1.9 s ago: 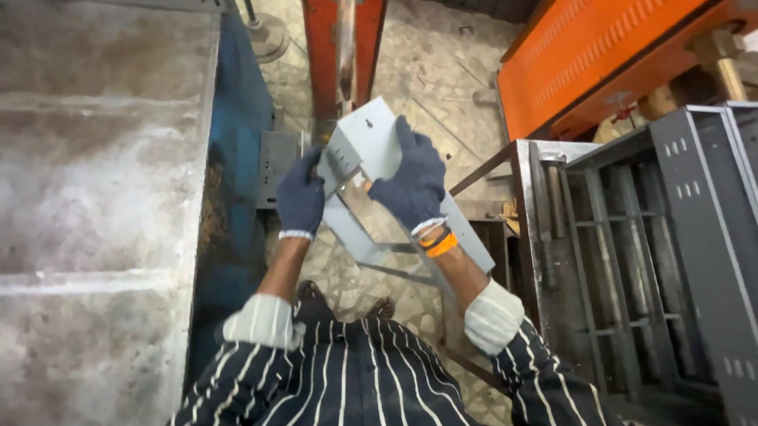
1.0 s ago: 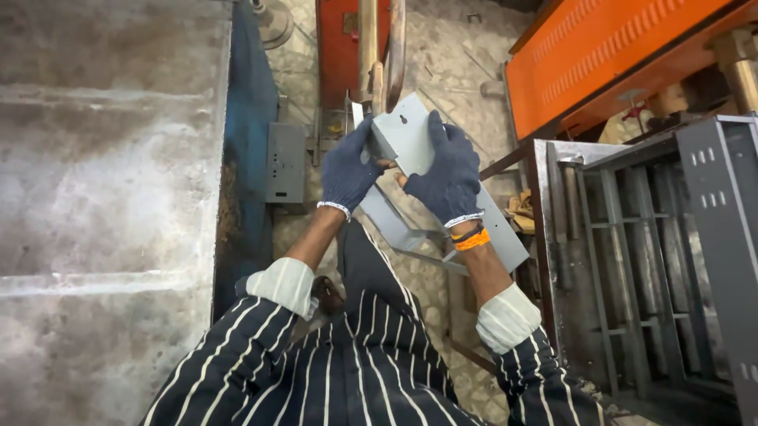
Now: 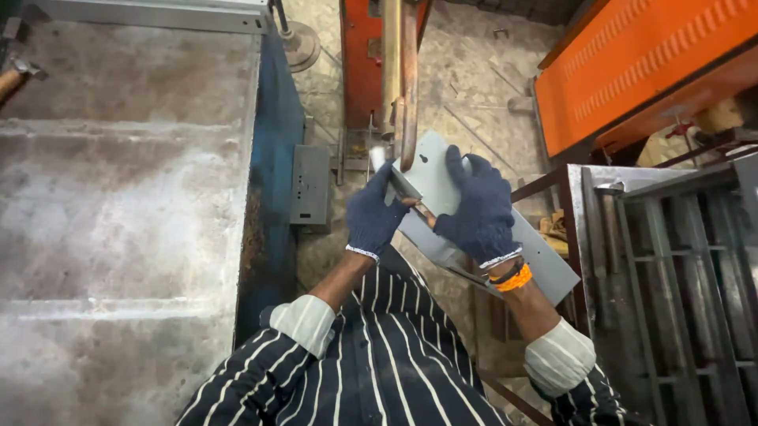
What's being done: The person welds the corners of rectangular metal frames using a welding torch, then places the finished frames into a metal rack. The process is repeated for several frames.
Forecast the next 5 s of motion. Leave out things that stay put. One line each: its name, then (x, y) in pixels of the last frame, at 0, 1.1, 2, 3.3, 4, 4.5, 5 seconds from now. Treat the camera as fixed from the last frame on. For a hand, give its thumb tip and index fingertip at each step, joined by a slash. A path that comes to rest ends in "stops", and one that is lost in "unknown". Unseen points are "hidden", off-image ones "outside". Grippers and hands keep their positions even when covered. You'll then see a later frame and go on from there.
grey rectangular sheet-metal frame: (450, 219) (468, 263) (428, 269) (371, 249) (381, 299) (360, 265) (371, 225)
left hand: (418, 199)/(390, 158) (368, 212)/(365, 202) (387, 226)/(386, 210) (283, 183)/(280, 187) (386, 232)/(374, 251) (365, 200)/(349, 223) (381, 154)/(367, 171)
right hand: (429, 217)/(454, 145) (444, 272)/(485, 199) (596, 273)/(589, 218) (444, 260)/(455, 259) (451, 281)/(444, 261) (441, 220)/(434, 204) (415, 203)/(451, 142)

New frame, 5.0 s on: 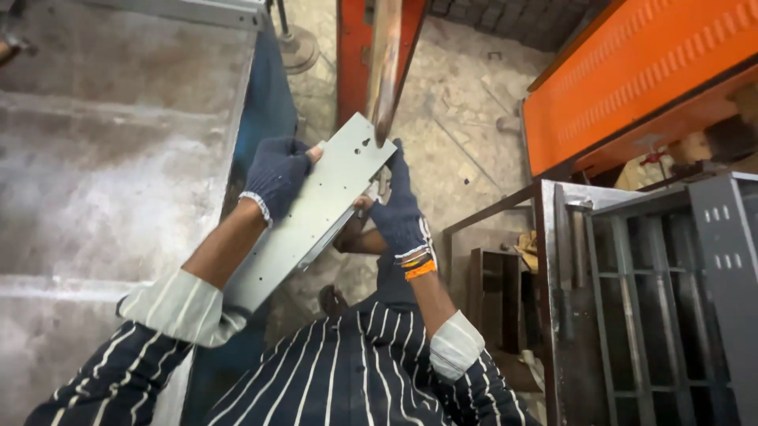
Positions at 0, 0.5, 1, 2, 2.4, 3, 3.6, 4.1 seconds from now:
small flat metal strip: hidden hidden (289, 140) (396, 156) (399, 153) stops
left hand: (320, 150)/(308, 166) (313, 150)/(309, 163) (284, 155)/(283, 141) (326, 162)/(320, 167) (330, 161)/(319, 168) (333, 155)/(319, 161) stops
right hand: (353, 201)/(395, 145) (350, 197)/(387, 140) (350, 195)/(359, 177) (394, 159)/(389, 143) (390, 150)/(385, 137) (388, 147)/(385, 136) (395, 150)/(391, 139) (397, 146)/(389, 138)

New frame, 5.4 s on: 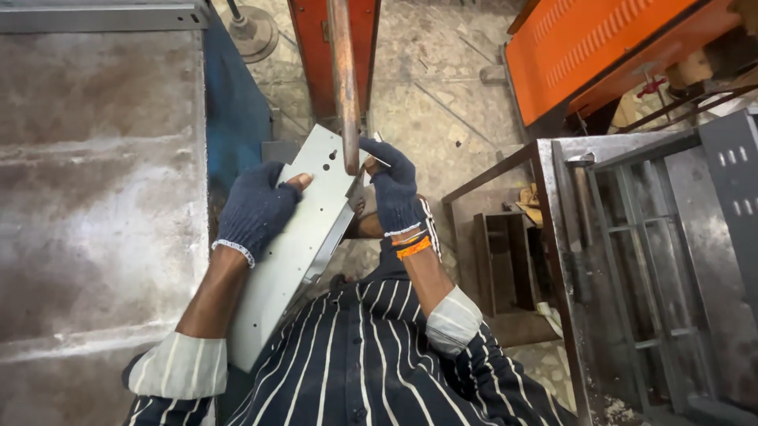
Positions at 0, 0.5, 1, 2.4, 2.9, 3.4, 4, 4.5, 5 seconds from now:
right hand: (366, 160)/(361, 145) (367, 164)/(361, 150) (339, 210)/(368, 154) (360, 170)/(353, 155) (364, 167)/(359, 152) (366, 173)/(361, 159) (362, 186)/(364, 153) (339, 205)/(369, 157) (338, 202)/(369, 158)

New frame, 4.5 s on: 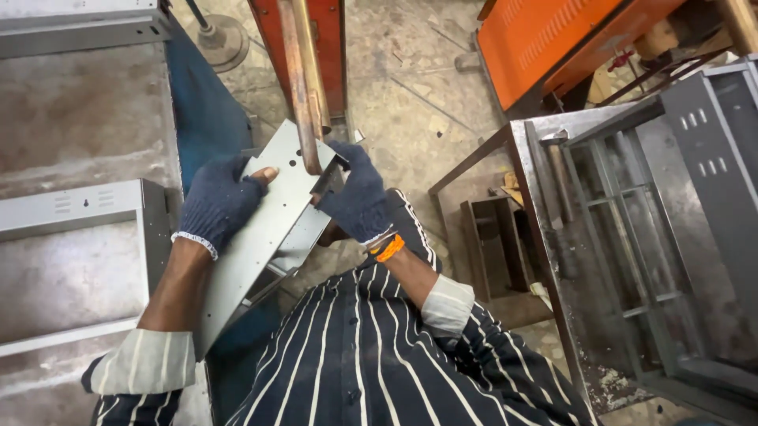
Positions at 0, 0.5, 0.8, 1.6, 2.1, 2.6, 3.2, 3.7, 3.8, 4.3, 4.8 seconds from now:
grey rectangular sheet-metal frame: (267, 231) (268, 231) (273, 231) (259, 235) (242, 226) (248, 228) (281, 280) (385, 359) (416, 357) (492, 343) (574, 328)
small flat metal strip: hidden hidden hidden (356, 165) (347, 182) hidden hidden hidden hidden hidden (532, 185)
left hand: (273, 170)/(260, 172) (272, 165)/(263, 169) (276, 158)/(264, 175) (279, 155)/(267, 165) (275, 155)/(256, 164) (268, 150)/(257, 177) (304, 207)/(297, 225) (447, 299)/(458, 255) (476, 320)/(487, 295) (574, 316)/(561, 321) (558, 190)/(555, 196)
right hand: (309, 195)/(333, 144) (307, 193)/(333, 145) (320, 184)/(340, 135) (348, 184)/(349, 147) (345, 190)/(342, 169) (347, 186)/(345, 165) (390, 253)/(384, 241) (505, 316)/(499, 296) (511, 340)/(506, 323) outside/(602, 403) (596, 376)/(623, 389)

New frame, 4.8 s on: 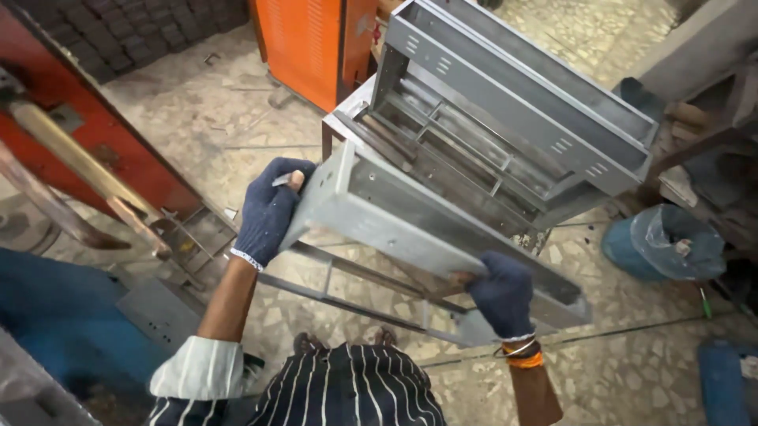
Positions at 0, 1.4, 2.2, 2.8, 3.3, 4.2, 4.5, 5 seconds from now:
grey rectangular sheet-metal frame: (403, 254) (489, 134) (492, 146) (494, 143) (496, 138) stops
grey rectangular sheet-metal frame: (491, 124) (491, 124) (491, 124) (491, 124) (520, 111) (522, 104) (526, 105) (530, 107)
grey rectangular sheet-metal frame: (545, 77) (545, 77) (545, 77) (545, 77) (560, 50) (562, 45) (564, 47) (566, 51)
left hand: (300, 170)/(310, 173) (412, 170)/(415, 178) (422, 176)/(424, 177) (423, 172)/(423, 180) (422, 173)/(419, 176) (422, 171)/(417, 179) (421, 172)/(415, 180) (417, 175)/(415, 178)
right hand: (451, 272)/(475, 266) (471, 107)/(495, 107) (450, 166)/(452, 153) (450, 164)/(451, 157) (454, 160)/(454, 153) (453, 156)/(455, 147) (457, 157)/(457, 145) (451, 153)/(464, 163)

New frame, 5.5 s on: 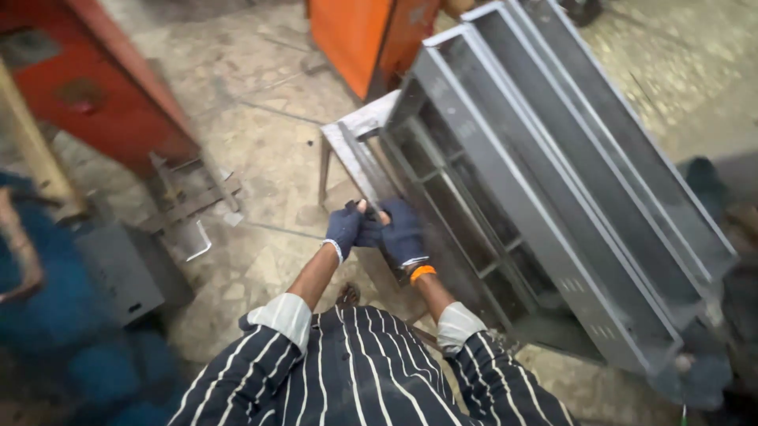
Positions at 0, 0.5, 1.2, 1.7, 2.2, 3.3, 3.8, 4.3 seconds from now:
grey rectangular sheet-metal frame: hidden outside outside outside outside (10, 402) outside outside
small flat metal strip: hidden (132, 312) hidden hidden (156, 286) (91, 375) (56, 368) outside
left hand: (364, 202)/(372, 215) (144, 302)/(162, 300) outside (67, 346)/(69, 349) (165, 297)/(178, 306) (94, 374)/(148, 356) (61, 373)/(109, 373) outside
right hand: (382, 214)/(383, 205) (194, 321)/(184, 300) (133, 353)/(126, 339) (139, 331)/(131, 316) (212, 248)/(198, 258) (75, 267)/(71, 282) (65, 353)/outside (74, 343)/(0, 267)

